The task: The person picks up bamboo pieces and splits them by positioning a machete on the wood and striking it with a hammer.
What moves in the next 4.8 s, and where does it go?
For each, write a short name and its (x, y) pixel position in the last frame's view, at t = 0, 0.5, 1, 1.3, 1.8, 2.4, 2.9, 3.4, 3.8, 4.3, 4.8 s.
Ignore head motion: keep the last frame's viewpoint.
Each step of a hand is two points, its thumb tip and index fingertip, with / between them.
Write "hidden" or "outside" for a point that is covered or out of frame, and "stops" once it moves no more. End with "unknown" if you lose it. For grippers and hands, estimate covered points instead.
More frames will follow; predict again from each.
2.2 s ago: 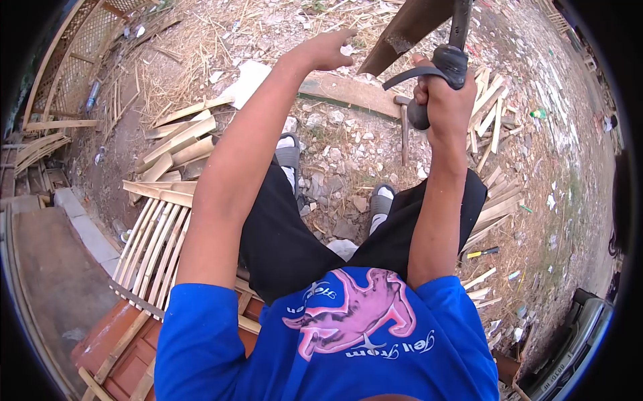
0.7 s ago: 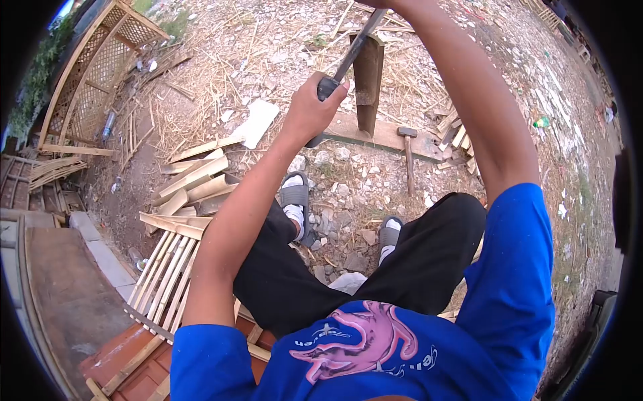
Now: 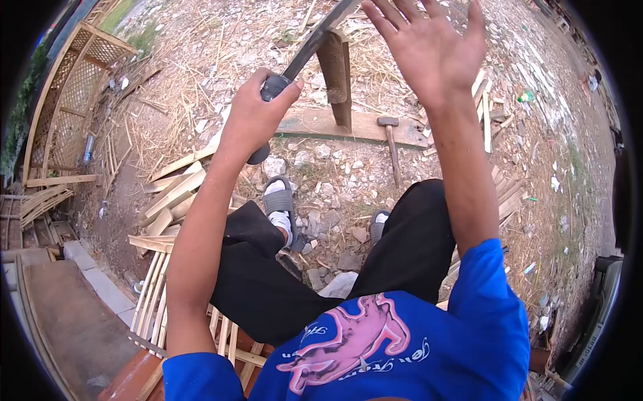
machete with black wrapped handle: (309, 48) (343, 50) (345, 53) (349, 57) (357, 60) (344, 87) (390, 45) (387, 45) (388, 44) (386, 46) (383, 47)
left hand: (301, 86)/(280, 96) (326, 93)/(299, 95) (327, 98)/(299, 100) (330, 100)/(304, 100) (340, 103)/(310, 102) (352, 97)/(322, 102) (343, 94)/(323, 107) (344, 91)/(328, 108) (341, 90)/(327, 109) (340, 87)/(325, 112) (344, 94)/(328, 109)
right hand: outside (504, 64)/(462, 29) (507, 63)/(468, 32) (508, 65)/(471, 31) (494, 64)/(463, 37) (417, 46)/(385, 58) (410, 46)/(380, 61) (408, 46)/(381, 61) (407, 46)/(381, 64) (409, 47)/(382, 62) (411, 47)/(377, 61)

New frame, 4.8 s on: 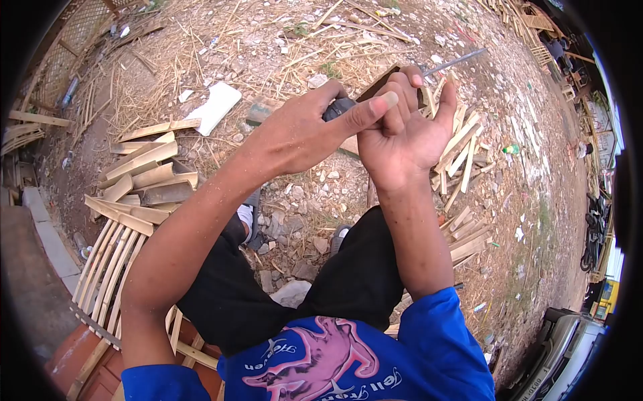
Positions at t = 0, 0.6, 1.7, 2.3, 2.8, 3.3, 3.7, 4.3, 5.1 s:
machete with black wrapped handle: (428, 72) (426, 79) (433, 81) (428, 84) (429, 85) stops
right hand: (453, 82)/(422, 85) (464, 85)/(417, 43) (467, 92)/(416, 42) (463, 92)/(412, 48) (466, 91)/(416, 48) (465, 92)/(416, 49) (463, 93)/(411, 50) (464, 92)/(412, 45) (466, 90)/(420, 54)

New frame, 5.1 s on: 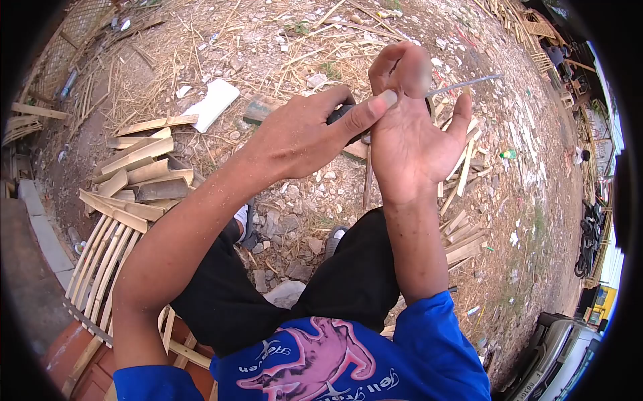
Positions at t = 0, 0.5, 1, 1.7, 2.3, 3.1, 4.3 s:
machete with black wrapped handle: (435, 92) (431, 93) (435, 94) (375, 116) (372, 101) (386, 87) (386, 89)
left hand: (376, 104)/(342, 114) (376, 99)/(346, 115) (357, 75)/(350, 90) (378, 92)/(345, 114) (373, 122)/(345, 108) (354, 135)/(341, 112) (357, 138)/(344, 115)
right hand: (470, 95)/(426, 57) (470, 93)/(420, 52) (471, 91)/(418, 48) (471, 90)/(440, 64) (483, 96)/(457, 48) (512, 112)/(465, 64) (497, 104)/(439, 62)

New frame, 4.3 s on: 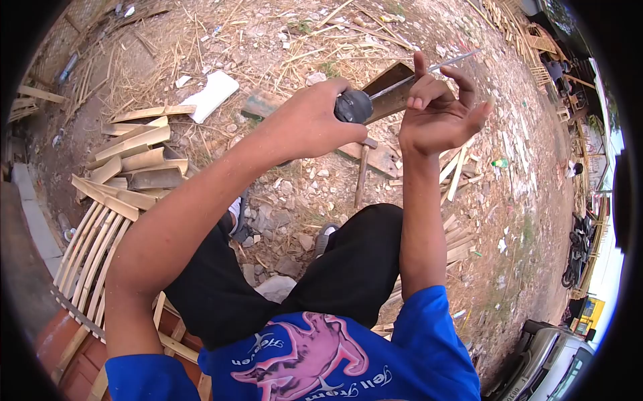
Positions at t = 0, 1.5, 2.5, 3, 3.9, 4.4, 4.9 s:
machete with black wrapped handle: (390, 89) (394, 87) (375, 101) (367, 115) (388, 88) (396, 88) (394, 76)
left hand: (359, 133)/(347, 112) (359, 136)/(347, 113) (395, 115)/(344, 117) (383, 98)/(345, 115) (387, 131)/(348, 114) (366, 100)/(341, 111) (354, 80)/(334, 103)
right hand: (493, 109)/(441, 68) (489, 111)/(478, 90) (470, 103)/(443, 71) (456, 103)/(427, 70) (471, 106)/(450, 74) (498, 163)/(481, 134) (417, 224)/(398, 209)

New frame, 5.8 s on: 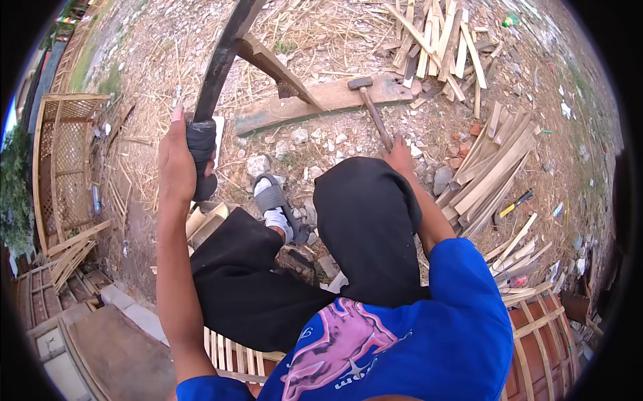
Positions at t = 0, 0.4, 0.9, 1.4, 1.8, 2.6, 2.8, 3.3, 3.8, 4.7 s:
machete with black wrapped handle: (218, 68) (226, 60) (223, 66) (216, 85) (213, 83) (234, 89) (230, 97) (243, 97) (248, 91) (251, 96)
hammer with wooden handle: (374, 113) (371, 103) (420, 44) (311, 16) hidden (346, 25) (343, 4) (340, 29) outside (346, 32)
left hand: (174, 110)/(208, 129) (176, 105)/(207, 126) (188, 113)/(215, 122) (182, 124)/(212, 127) (180, 120)/(211, 123) (201, 119)/(224, 123) (198, 121)/(222, 131) (208, 117)/(229, 129) (216, 112)/(234, 125) (223, 111)/(236, 125)
right hand: (384, 153)/(396, 137) (379, 127)/(386, 122) (420, 104)/(425, 98) (331, 68)/(367, 41) unknown

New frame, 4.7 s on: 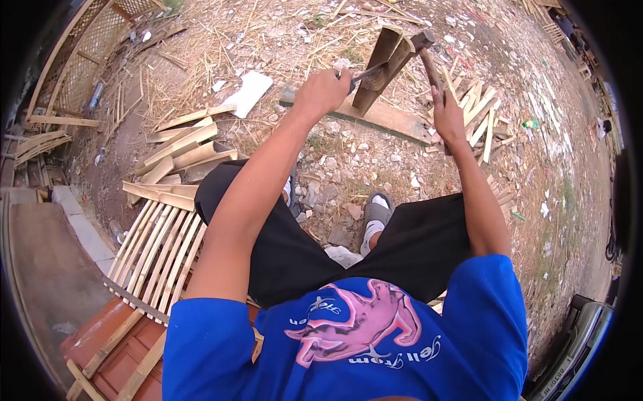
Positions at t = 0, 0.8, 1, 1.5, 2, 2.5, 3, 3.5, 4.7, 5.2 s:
machete with black wrapped handle: (366, 73) (374, 81) (371, 76) (366, 79) (366, 81) (362, 86) (363, 86) (360, 88) (384, 103) (382, 110)
hammer with wooden handle: (433, 75) (441, 61) (502, 35) (420, 111) (424, 83) (428, 103) (411, 99) (460, 39) (398, 112) (398, 112)
brown half-round bamboo section: (381, 71) (381, 71) (381, 71) (381, 71) (381, 71) (381, 71) (381, 71) (381, 71) (402, 68) (410, 79)
left hand: (346, 69)/(335, 84) (357, 77)/(349, 91) (356, 74)/(347, 87) (351, 78)/(341, 92) (350, 80)/(341, 94) (346, 82)/(338, 96) (349, 85)/(337, 96) (345, 86)/(335, 99) (368, 99)/(368, 111) (404, 72)/(391, 39)
right hand: (435, 87)/(441, 96) (445, 72)/(450, 79) (495, 40)/(486, 50) (422, 120)/(428, 128) (428, 98)/(432, 103) (426, 115)/(424, 123) (407, 113)/(413, 119) (454, 58)/(449, 63) (383, 114)/(373, 115) (367, 140)/(370, 136)

